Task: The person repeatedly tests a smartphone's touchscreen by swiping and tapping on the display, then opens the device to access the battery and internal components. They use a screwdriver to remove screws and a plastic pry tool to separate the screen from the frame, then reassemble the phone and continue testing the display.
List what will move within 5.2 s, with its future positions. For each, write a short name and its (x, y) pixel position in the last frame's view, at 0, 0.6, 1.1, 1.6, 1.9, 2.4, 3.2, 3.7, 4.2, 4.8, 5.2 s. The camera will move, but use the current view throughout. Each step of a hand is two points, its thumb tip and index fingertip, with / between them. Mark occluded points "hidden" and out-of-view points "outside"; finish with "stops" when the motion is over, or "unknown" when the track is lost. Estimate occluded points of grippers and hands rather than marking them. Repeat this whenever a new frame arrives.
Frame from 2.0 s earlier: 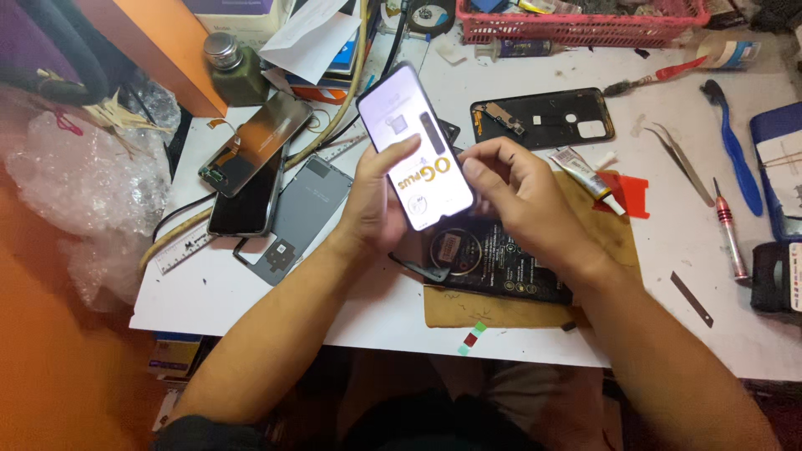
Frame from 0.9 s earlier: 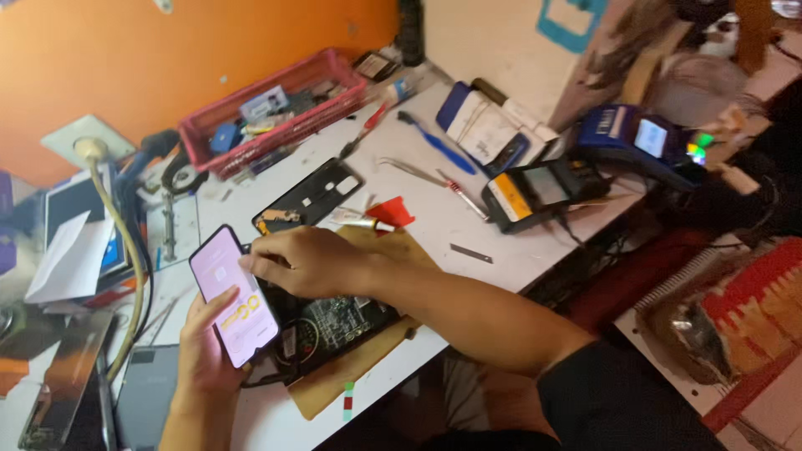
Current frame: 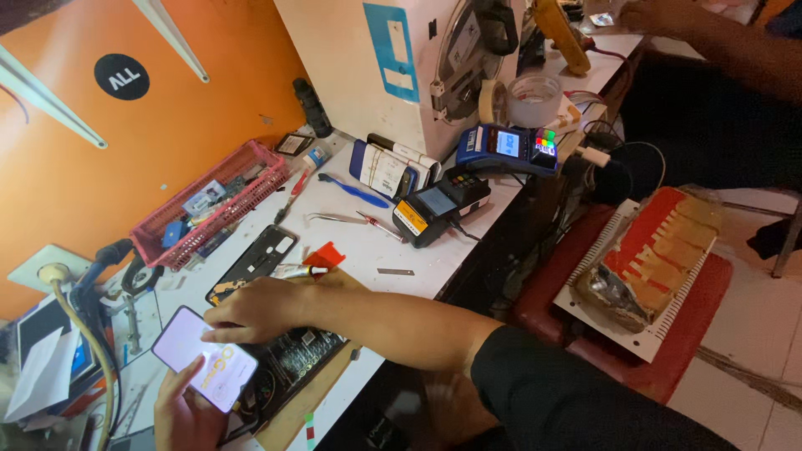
smartphone with exposed battery: (204, 358) (200, 348) (199, 348) (196, 350) (196, 351) (171, 347) (158, 374) stops
left hand: (206, 363)/(205, 335) (202, 356)/(189, 331) (202, 356)/(182, 335) (199, 358)/(185, 336) (199, 356)/(182, 335) (175, 341)/(164, 330) (141, 373)/(152, 361) (142, 373)/(153, 361) (137, 375)/(151, 363) (140, 373)/(152, 363) (156, 367)/(164, 355)
right hand: (208, 347)/(229, 336) (218, 340)/(237, 331) (217, 340)/(238, 332) (215, 341)/(234, 334) (216, 340)/(233, 334) (191, 320)/(199, 323) (174, 348)/(144, 359) (180, 355)/(154, 366) (191, 358)/(181, 373) (181, 343)/(169, 352) (177, 364)/(180, 365)

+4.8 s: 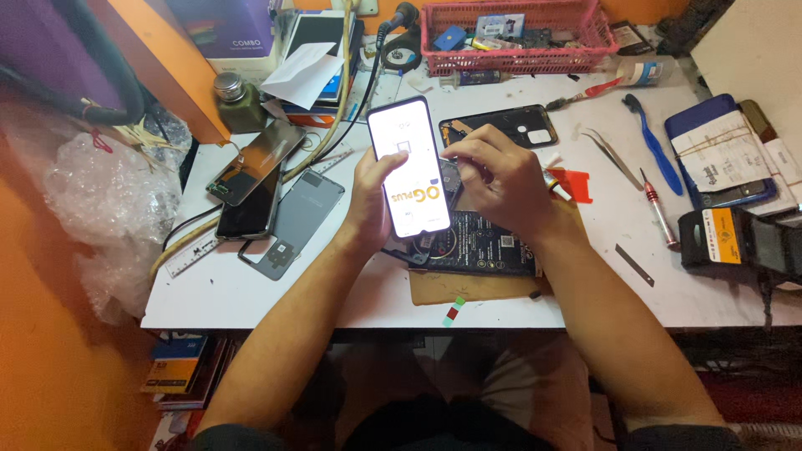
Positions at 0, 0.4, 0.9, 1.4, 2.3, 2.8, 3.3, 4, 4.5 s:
smartphone with exposed battery: (409, 168) (399, 164) (404, 167) (402, 165) (403, 165) (403, 166) (404, 165) (407, 147) (431, 151)
left hand: (407, 155)/(405, 151) (407, 158)/(407, 150) (410, 165)/(411, 152) (411, 161)/(412, 150) (404, 158)/(403, 157) (407, 166)/(406, 151) (407, 163)/(407, 147) (396, 152)/(400, 125) (345, 157)/(410, 117)
right hand: (461, 161)/(445, 160) (443, 175)/(437, 176) (438, 188)/(436, 187) (435, 194)/(435, 191) (438, 191)/(438, 192) (437, 190)/(437, 191) (437, 191)/(437, 192) (436, 174)/(443, 145) (451, 163)/(453, 143)

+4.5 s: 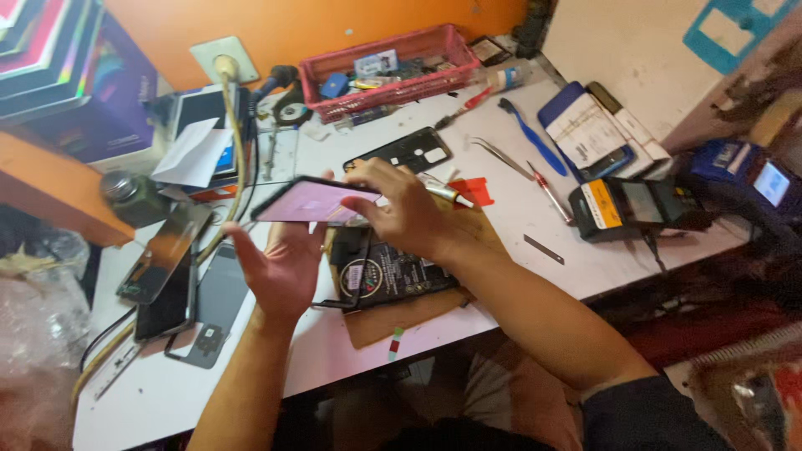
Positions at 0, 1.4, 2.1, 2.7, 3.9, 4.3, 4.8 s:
smartphone with exposed battery: (320, 203) (329, 208) (315, 230) (251, 224) (305, 222) (347, 239) (347, 244)
black plastic phone midframe: (347, 257) (347, 257) (336, 256) (327, 255) (358, 169) (385, 145) (387, 145)
left hand: (232, 233)/(292, 176) (309, 209)/(327, 191) (291, 204)/(355, 207) (205, 216)/(247, 200) (279, 209)/(314, 195) (342, 230)/(324, 205) (347, 242)/(308, 222)
right hand: (341, 210)/(340, 190) (348, 179)/(352, 188) (345, 178)/(343, 199) (374, 228)/(350, 215) (367, 202)/(371, 140) (385, 172)/(395, 114) (386, 169)/(396, 112)

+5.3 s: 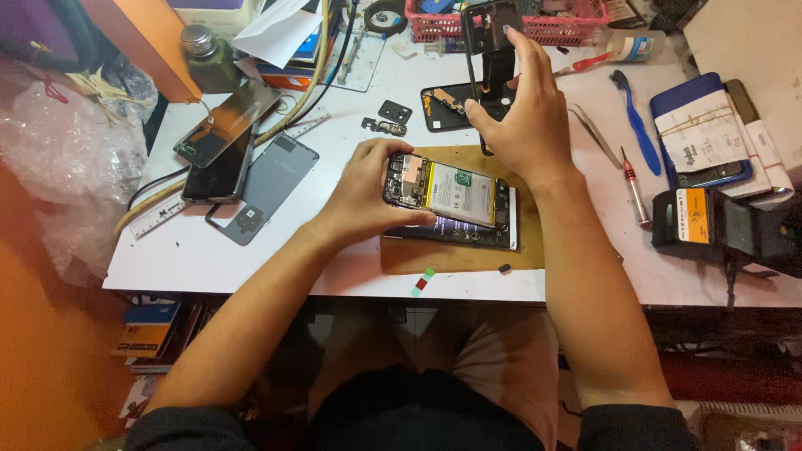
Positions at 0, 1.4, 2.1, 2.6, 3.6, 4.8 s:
black plastic phone midframe: (496, 73) (456, 220) (461, 223) (454, 233) (456, 242) (463, 241)
left hand: (431, 227)/(411, 157) (404, 218)/(403, 193) (421, 233)/(415, 213) (406, 239)/(406, 223) (396, 228)/(406, 223) (399, 226)/(414, 221)
right hand: (472, 111)/(511, 39) (466, 224)/(455, 208) (442, 212)/(440, 193) (446, 223)/(455, 217) (429, 218)/(443, 211) (437, 212)/(432, 209)

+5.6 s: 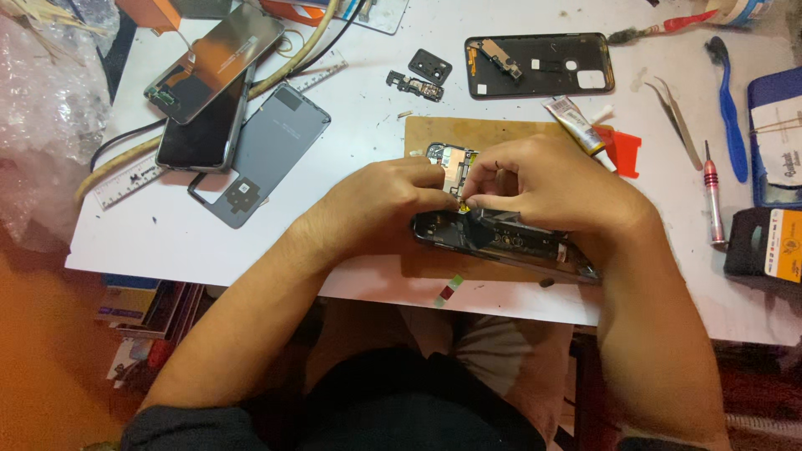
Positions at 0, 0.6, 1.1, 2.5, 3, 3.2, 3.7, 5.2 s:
smartphone with exposed battery: (474, 179) (474, 179) (474, 179) (474, 179) (474, 179) (474, 179) (498, 197) (483, 181)
black plastic phone midframe: (504, 246) (507, 242) (504, 245) (505, 244) (507, 245) (508, 242) (495, 193) (480, 178)
left hand: (430, 230)/(441, 218) (436, 232)/(440, 219) (439, 236)/(443, 221) (435, 235)/(443, 218) (441, 234)/(447, 218) (437, 228)/(460, 218) (451, 224)/(457, 166) (447, 220)/(459, 123)
right hand: (472, 215)/(474, 211) (466, 202)/(470, 198) (464, 203)/(469, 195) (469, 203)/(473, 198) (471, 194)/(473, 192) (502, 160)/(507, 168) (515, 194)/(517, 195) (512, 245)/(503, 164)

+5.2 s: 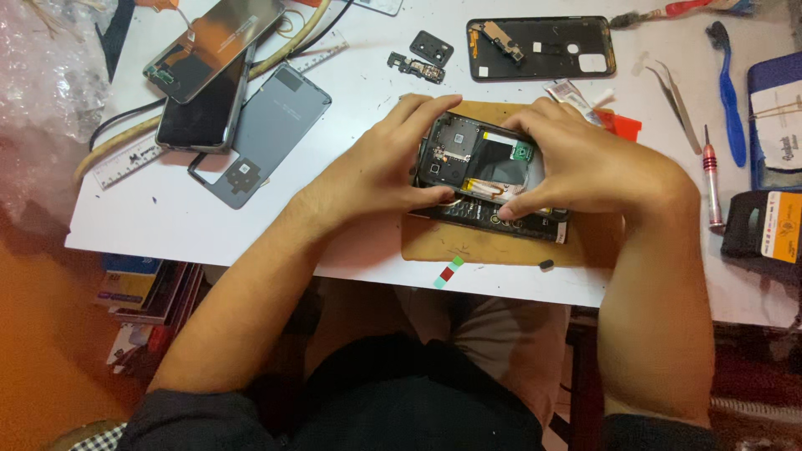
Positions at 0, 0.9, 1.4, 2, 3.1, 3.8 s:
smartphone with exposed battery: (482, 163) (476, 92) (497, 109) (507, 122) (456, 89) (471, 104)
black plastic phone midframe: (480, 160) (473, 91) (488, 113) (497, 135) (446, 95) (458, 116)
left hand: (447, 202)/(460, 103) (427, 113)/(436, 130) (436, 139)/(451, 137) (439, 164)/(454, 163) (398, 94)/(410, 78) (410, 94)/(403, 81)
right hand: (511, 228)/(503, 147) (454, 179)/(484, 78) (543, 75)/(522, 78) (572, 91)/(539, 88) (488, 116)/(485, 112) (480, 122)/(472, 105)

